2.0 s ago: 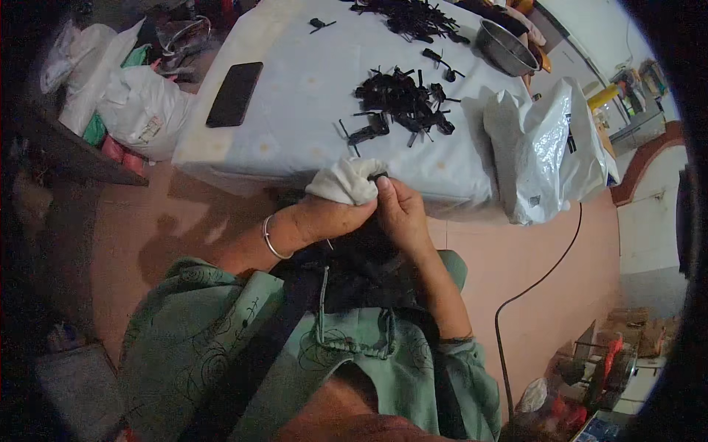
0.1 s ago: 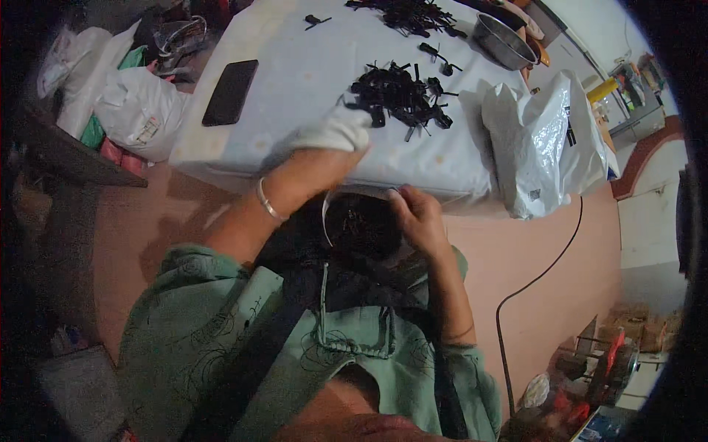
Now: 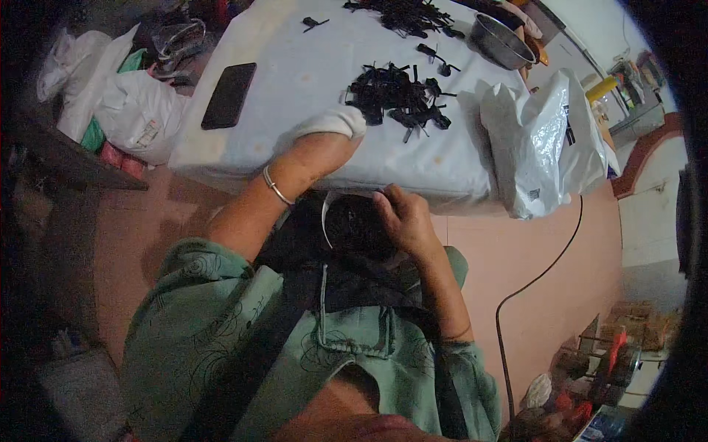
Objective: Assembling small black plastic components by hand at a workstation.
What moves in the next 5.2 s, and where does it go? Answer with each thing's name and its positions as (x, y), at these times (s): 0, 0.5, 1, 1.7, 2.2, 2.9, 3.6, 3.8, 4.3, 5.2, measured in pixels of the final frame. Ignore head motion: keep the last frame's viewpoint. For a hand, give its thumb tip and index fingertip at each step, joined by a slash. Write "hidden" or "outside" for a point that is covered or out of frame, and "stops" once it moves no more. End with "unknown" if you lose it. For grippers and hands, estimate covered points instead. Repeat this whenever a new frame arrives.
small black plastic part: hidden hidden (384, 133) (388, 152) (395, 176) (390, 184) (377, 160) (380, 162) (386, 180) hidden
small black plastic part: (374, 116) (374, 116) (406, 136) (407, 145) (407, 145) (407, 145) (407, 145) (407, 145) (407, 145) (396, 172)
left hand: (366, 133)/(360, 126) (359, 111)/(364, 106) (377, 143)/(376, 133) (369, 147)/(380, 159) (378, 176)/(390, 168) (389, 200)/(395, 181) (380, 175)/(384, 151) (379, 178)/(385, 156) (381, 192)/(389, 174) (387, 178)/(396, 164)
right hand: (380, 193)/(391, 202) (377, 192)/(389, 201) (396, 159)/(409, 149) (368, 183)/(377, 165) (376, 203)/(378, 189) (400, 184)/(406, 190) (393, 190)/(390, 190) (391, 199)/(391, 196) (392, 189)/(393, 198) (397, 183)/(405, 164)

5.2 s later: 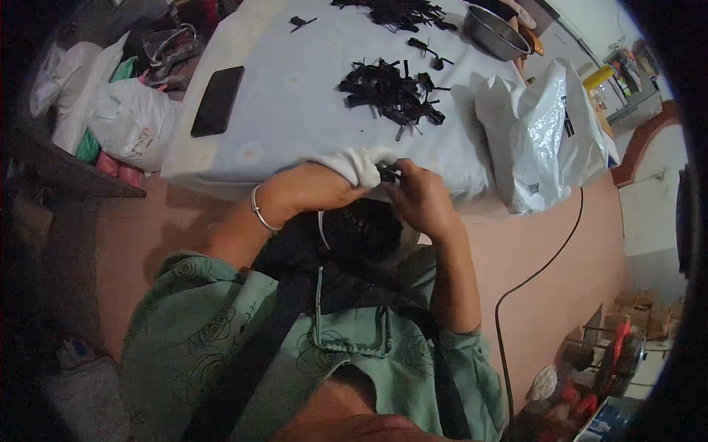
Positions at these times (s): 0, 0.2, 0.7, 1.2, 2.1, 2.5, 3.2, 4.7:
small black plastic part: (387, 172) (383, 164) (381, 176) (373, 166) (380, 170) hidden hidden hidden
small black plastic part: hidden hidden hidden hidden hidden (405, 119) (376, 156) (381, 169)
left hand: (379, 178)/(388, 163) (380, 175)/(389, 156) (381, 188)/(386, 178) (377, 180)/(380, 158) (380, 190)/(388, 171) (369, 180)/(373, 172) (371, 164)/(373, 142) (375, 183)/(386, 165)
right hand: (391, 182)/(398, 163) (388, 188)/(399, 170) (386, 181)/(388, 190) (392, 177)/(385, 182) (379, 180)/(380, 194) (399, 149)/(410, 159) (377, 178)/(393, 183) (382, 182)/(383, 188)

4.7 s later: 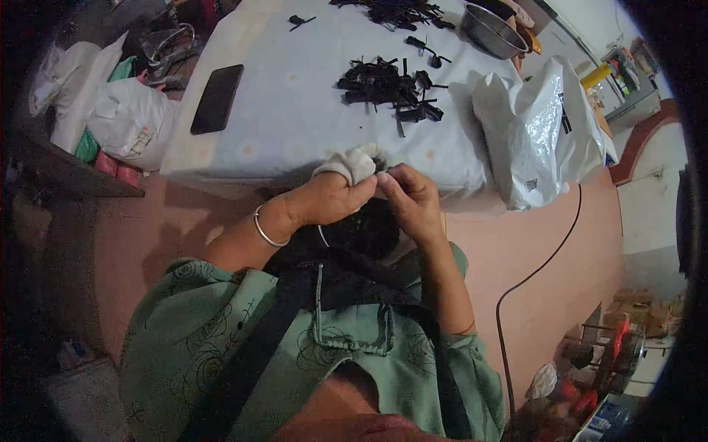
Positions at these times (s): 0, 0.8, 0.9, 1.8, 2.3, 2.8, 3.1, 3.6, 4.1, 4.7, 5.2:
small black plastic part: (410, 115) (410, 115) (410, 115) (380, 172) (377, 166) (373, 169) (362, 159) (380, 169) (381, 169) hidden hidden
small black plastic part: (433, 113) (433, 113) (433, 113) (433, 113) (433, 113) (433, 113) (433, 113) (433, 113) (433, 113) (420, 109) (424, 130)
left hand: (373, 179)/(384, 161) (372, 176)/(376, 164) (370, 169)/(373, 154) (380, 185)/(386, 172) (377, 183)/(374, 178) (373, 183)/(370, 179) (366, 172)/(367, 161) (376, 180)/(385, 162) (377, 186)/(387, 167) (369, 174)/(373, 158) (377, 157)/(381, 139)
right hand: (380, 178)/(381, 185) (398, 143)/(407, 152) (401, 134)/(412, 138) (385, 167)/(390, 179) (378, 170)/(366, 184) (374, 170)/(364, 186) (382, 175)/(374, 178) (381, 183)/(386, 180) (379, 179)/(374, 194) (407, 126)/(416, 127) (425, 158)/(429, 161)

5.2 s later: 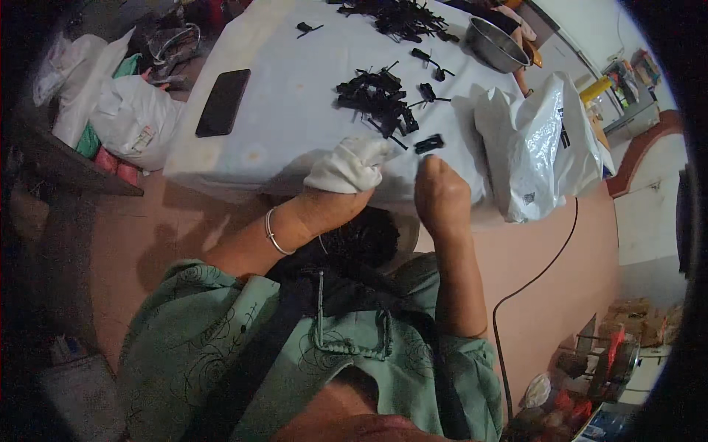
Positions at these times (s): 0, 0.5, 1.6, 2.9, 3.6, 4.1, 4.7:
small black plastic part: (429, 144) (390, 179) (365, 163) hidden hidden hidden hidden
small black plastic part: (388, 127) (388, 127) (388, 127) (388, 127) (386, 156) (371, 163) (381, 177)
left hand: (381, 167)/(386, 151) (382, 189)/(393, 172) (369, 173)/(372, 155) (373, 186)/(377, 167) (373, 161)/(371, 152) (369, 166)/(368, 156) (378, 188)/(385, 173)
right hand: (428, 170)/(431, 173) (393, 178)/(404, 187) (387, 198)/(384, 198) (405, 156)/(410, 162) (390, 170)/(391, 168) (382, 171)/(385, 171) (388, 182)/(389, 190)

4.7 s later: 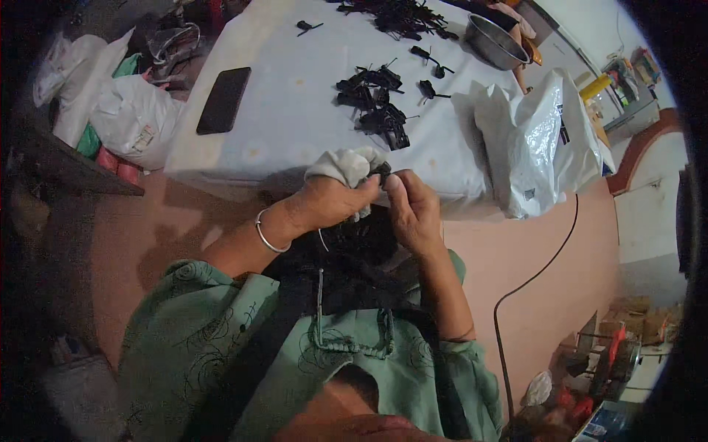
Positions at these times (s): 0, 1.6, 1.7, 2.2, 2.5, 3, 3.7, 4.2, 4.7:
small black plastic part: (382, 172) (361, 163) (360, 159) (373, 178) (373, 181) (376, 181) hidden hidden hidden
small black plastic part: (397, 138) (397, 138) (397, 138) (397, 138) (397, 138) (397, 138) (418, 138) (412, 149) (423, 144)
small black plastic part: hidden hidden hidden hidden hidden hidden (379, 123) (392, 133) (400, 132)
left hand: (379, 184)/(385, 169) (363, 176)/(365, 159) (362, 173)/(366, 154) (368, 185)/(380, 167) (364, 193)/(375, 174) (377, 196)/(379, 186) (382, 184)/(396, 177) (396, 143)/(392, 128) (396, 148)/(393, 113)
right hand: (389, 178)/(390, 186) (376, 188)/(370, 195) (375, 200)/(373, 198) (386, 191)/(388, 190) (381, 189)/(387, 199) (376, 189)/(377, 203) (414, 147)/(431, 144) (405, 153)/(420, 144) (417, 148)/(427, 152)

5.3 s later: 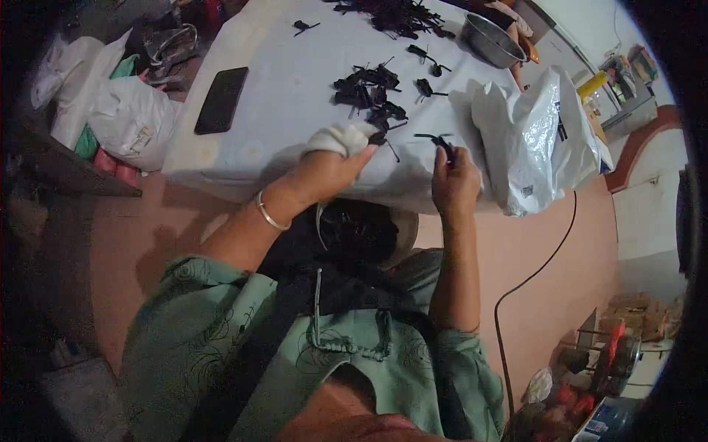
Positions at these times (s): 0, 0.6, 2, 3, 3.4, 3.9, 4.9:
small black plastic part: (444, 147) (383, 194) (359, 162) hidden hidden hidden hidden
small black plastic part: (377, 138) (365, 133) (365, 133) (365, 133) (360, 157) (373, 173) (365, 158)
left hand: (373, 151)/(371, 131) (373, 205)/(383, 184) (359, 175)/(365, 152) (356, 185)/(361, 168) (354, 168)/(354, 150) (369, 191)/(375, 173) (367, 177)/(368, 160)
right hand: (442, 149)/(451, 157) (380, 200)/(390, 190) (382, 198)/(378, 195) (381, 162)/(396, 174) (364, 181)/(369, 192) (380, 172)/(386, 186) (380, 185)/(376, 187)

